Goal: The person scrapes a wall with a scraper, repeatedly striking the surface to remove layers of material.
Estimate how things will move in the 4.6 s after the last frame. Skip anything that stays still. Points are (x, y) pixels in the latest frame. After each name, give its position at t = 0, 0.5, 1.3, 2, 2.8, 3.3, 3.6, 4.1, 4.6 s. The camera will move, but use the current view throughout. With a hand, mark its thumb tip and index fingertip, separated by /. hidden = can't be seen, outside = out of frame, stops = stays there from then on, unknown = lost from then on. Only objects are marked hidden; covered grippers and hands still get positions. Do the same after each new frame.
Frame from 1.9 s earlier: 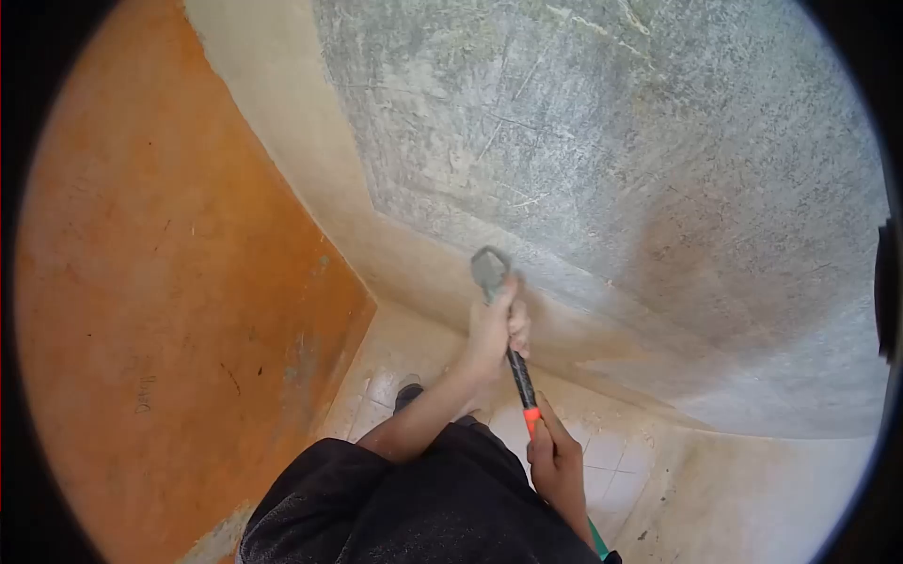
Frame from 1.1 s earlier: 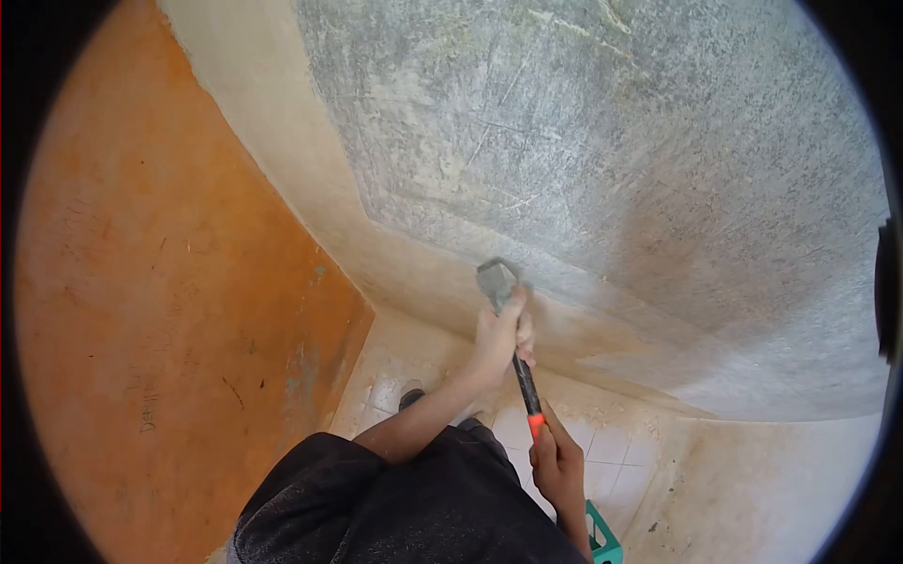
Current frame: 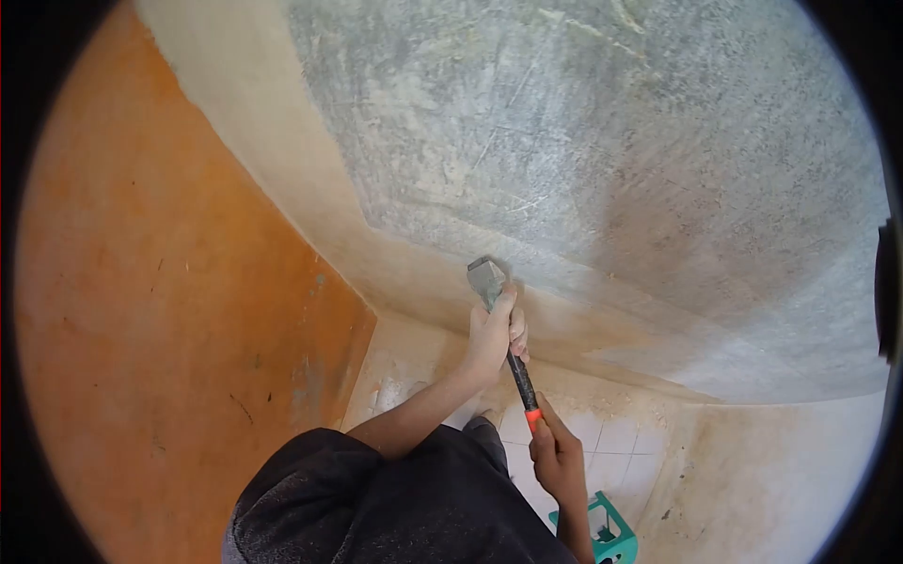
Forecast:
long scraper with orange and black handle: (516, 364) (526, 364) (539, 363) (519, 359) (520, 359) (530, 359) (526, 359) (514, 354) (492, 347)
left hand: (511, 284)/(507, 324) (521, 290)/(517, 322) (533, 290)/(530, 322) (512, 292)/(509, 319) (509, 287)/(506, 320) (520, 287)/(517, 317) (511, 280)/(508, 319) (505, 284)/(501, 314) (482, 274)/(479, 308)
right hand: (541, 426)/(541, 399) (550, 419)/(548, 393) (559, 416)/(556, 391) (542, 406)/(539, 382) (545, 416)/(541, 387) (561, 420)/(555, 392) (558, 416)/(552, 391) (545, 415)/(541, 392) (524, 404)/(519, 382)

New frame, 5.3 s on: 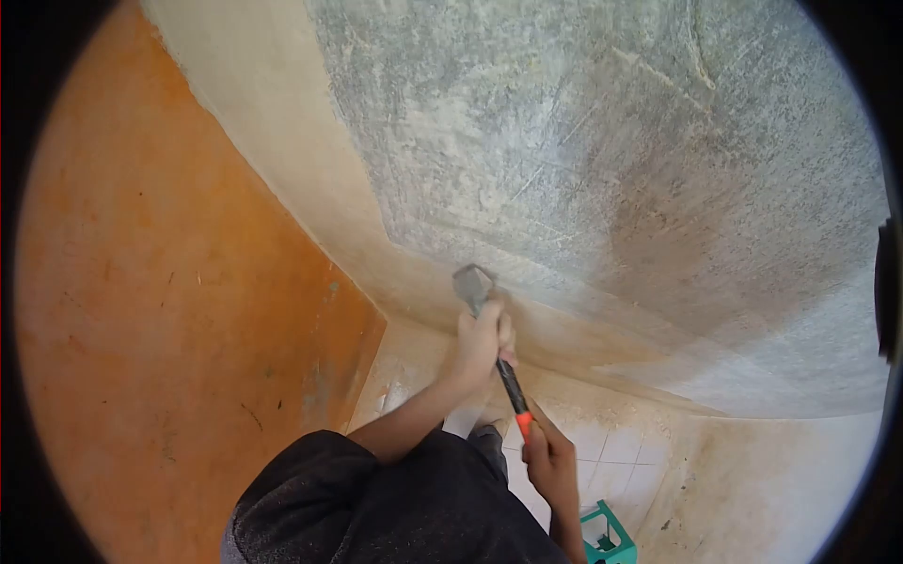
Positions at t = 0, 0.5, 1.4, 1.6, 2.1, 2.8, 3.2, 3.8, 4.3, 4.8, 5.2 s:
long scraper with orange and black handle: (505, 369) (493, 361) (496, 364) (479, 356) (490, 366) (497, 372) (489, 371) (507, 369) (496, 365) (483, 365) (480, 364)
left hand: (499, 300)/(494, 331) (485, 286)/(484, 313) (489, 288)/(480, 325) (471, 283)/(468, 308) (480, 285)/(480, 305) (473, 297)/(478, 307) (479, 296)/(482, 305) (492, 299)/(493, 308) (481, 295)/(483, 305) (468, 290)/(471, 297) (471, 293)/(472, 300)
right hand: (531, 432)/(530, 407) (529, 417)/(525, 394) (523, 427)/(523, 403) (512, 424)/(513, 396) (522, 426)/(511, 397) (523, 430)/(514, 397) (516, 425)/(508, 395) (534, 415)/(518, 396) (525, 420)/(514, 390) (511, 421)/(503, 393) (506, 419)/(500, 391)

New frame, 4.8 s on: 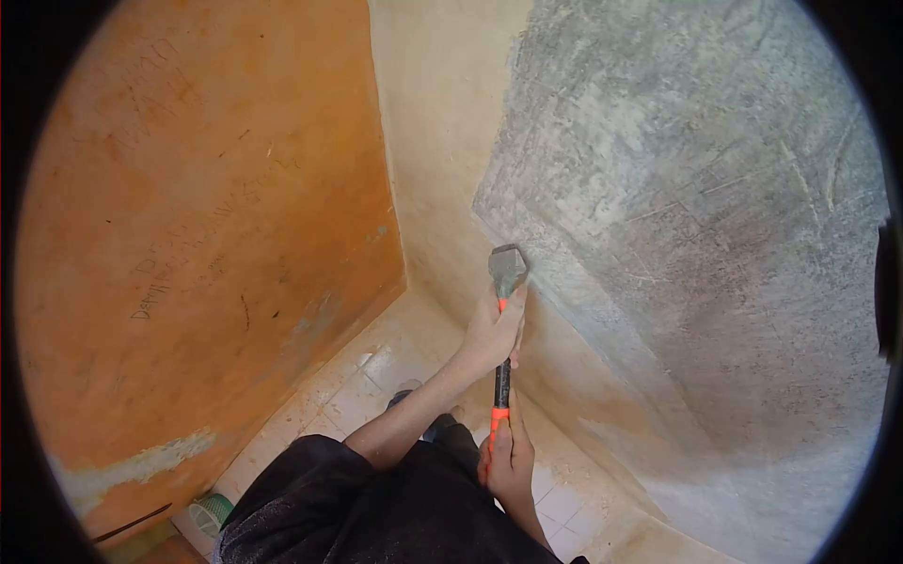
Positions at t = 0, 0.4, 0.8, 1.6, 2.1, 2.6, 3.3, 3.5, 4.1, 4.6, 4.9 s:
long scraper with orange and black handle: (504, 364) (500, 362) (503, 369) (492, 343) (494, 345) (496, 351) (518, 379) (509, 369) (499, 357) (482, 343) (484, 343)
left hand: (524, 288)/(521, 296) (525, 292)/(521, 300) (521, 291)/(519, 299) (508, 263)/(506, 289) (513, 262)/(509, 297) (514, 278)/(510, 309) (539, 302)/(535, 334) (528, 299)/(525, 321) (517, 277)/(512, 309) (501, 264)/(494, 299) (505, 266)/(497, 303)
right hand: (503, 428)/(505, 400) (499, 424)/(503, 397) (503, 430)/(506, 402) (504, 414)/(501, 386) (498, 414)/(493, 387) (501, 419)/(498, 391) (517, 439)/(520, 410) (511, 434)/(513, 407) (503, 421)/(504, 392) (484, 407)/(483, 380) (490, 408)/(490, 381)

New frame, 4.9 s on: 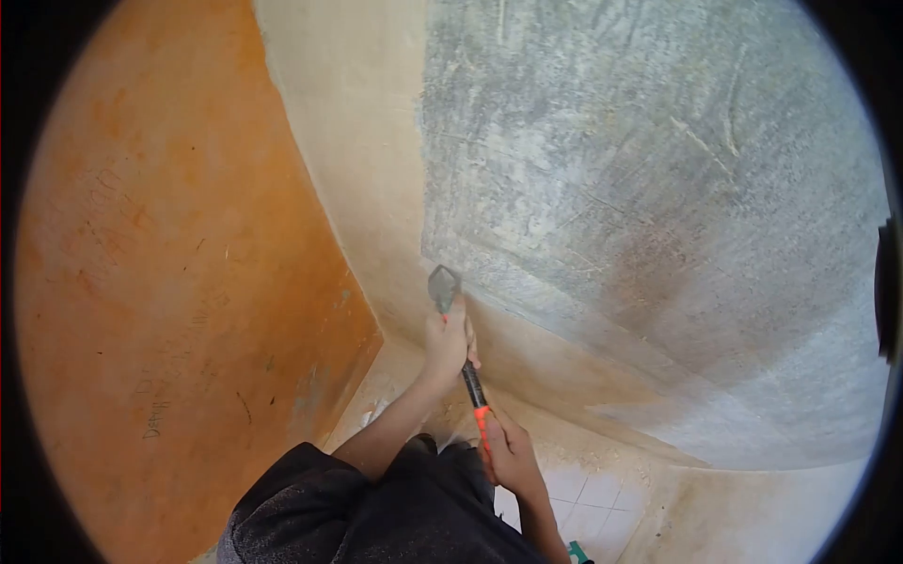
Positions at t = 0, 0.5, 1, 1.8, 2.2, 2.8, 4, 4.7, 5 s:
long scraper with orange and black handle: (470, 371) (469, 370) (471, 366) (479, 370) (499, 385) (518, 396) (525, 385) (517, 382) (525, 386)
left hand: (466, 297)/(469, 332) (461, 293)/(466, 330) (452, 280)/(457, 316) (477, 306)/(475, 320) (491, 336)/(497, 341) (506, 349)/(521, 351) (500, 336)/(514, 348) (493, 335)/(509, 346) (504, 338)/(518, 350)
right hand: (495, 425)/(487, 401) (498, 422)/(489, 396) (498, 412)/(480, 393) (493, 424)/(479, 430) (513, 423)/(503, 437) (531, 428)/(516, 446) (544, 412)/(539, 433) (535, 411)/(532, 432) (543, 414)/(537, 436)

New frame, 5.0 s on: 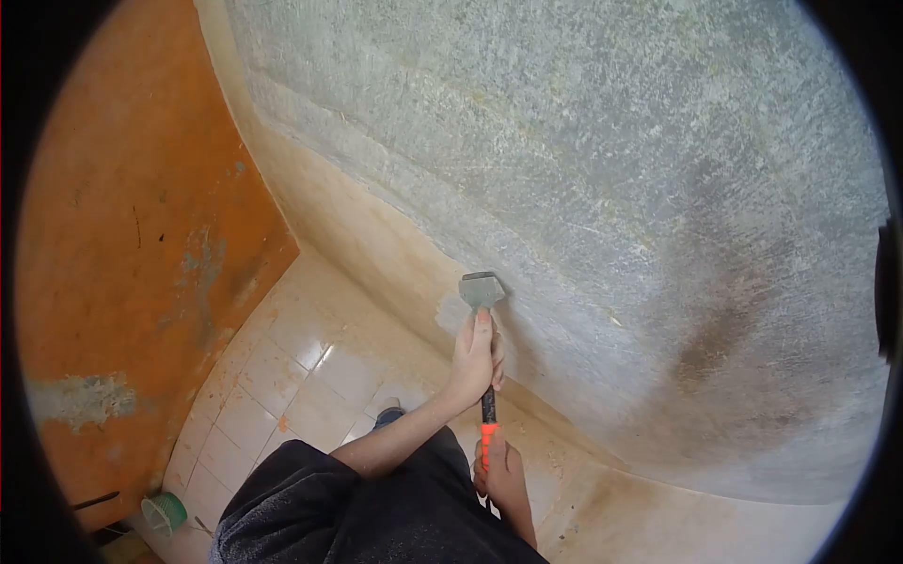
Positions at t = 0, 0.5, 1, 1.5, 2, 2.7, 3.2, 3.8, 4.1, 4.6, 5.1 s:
long scraper with orange and black handle: (488, 389) (499, 399) (506, 382) (490, 391) (494, 386) (488, 378) (476, 373) (475, 359) (491, 393) (468, 363) (490, 383)
left hand: (485, 312)/(496, 336) (498, 321)/(507, 344) (493, 311)/(509, 329) (480, 313)/(497, 337) (481, 306)/(495, 331) (475, 300)/(489, 322) (461, 294)/(479, 315) (452, 275)/(469, 298) (481, 317)/(498, 336) (455, 282)/(474, 303) (480, 303)/(496, 324)
right hand: (498, 435)/(479, 460) (509, 434)/(486, 458) (513, 450)/(514, 436) (496, 455)/(485, 439) (503, 440)/(499, 415) (500, 433)/(493, 406) (490, 433)/(487, 404) (497, 420)/(485, 392) (491, 451)/(502, 421) (481, 427)/(492, 399) (489, 445)/(499, 422)

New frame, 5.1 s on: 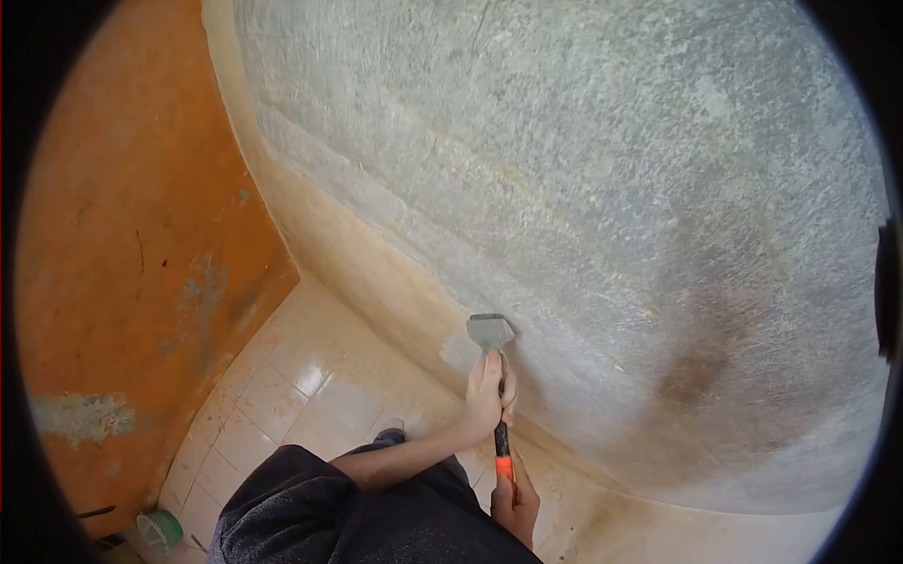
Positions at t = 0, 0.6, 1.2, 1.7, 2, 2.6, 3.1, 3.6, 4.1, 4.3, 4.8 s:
long scraper with orange and black handle: (501, 423) (483, 404) (490, 404) (484, 410) (470, 398) (472, 397) (472, 403) (461, 395) (454, 387) (460, 395) (455, 386)
left hand: (493, 351)/(507, 370) (467, 332)/(487, 351) (463, 321)/(489, 344) (463, 323)/(486, 348) (452, 314)/(477, 340) (449, 308)/(474, 333) (456, 312)/(480, 339) (443, 303)/(469, 330) (435, 295)/(460, 323) stops
right hand: (500, 479)/(508, 457) (486, 464)/(494, 439) (497, 469)/(505, 442) (490, 472)/(500, 446) (480, 466)/(488, 439) (481, 461)/(489, 436) (470, 468)/(479, 442) (462, 468)/(472, 444) (458, 458)/(469, 431) stops

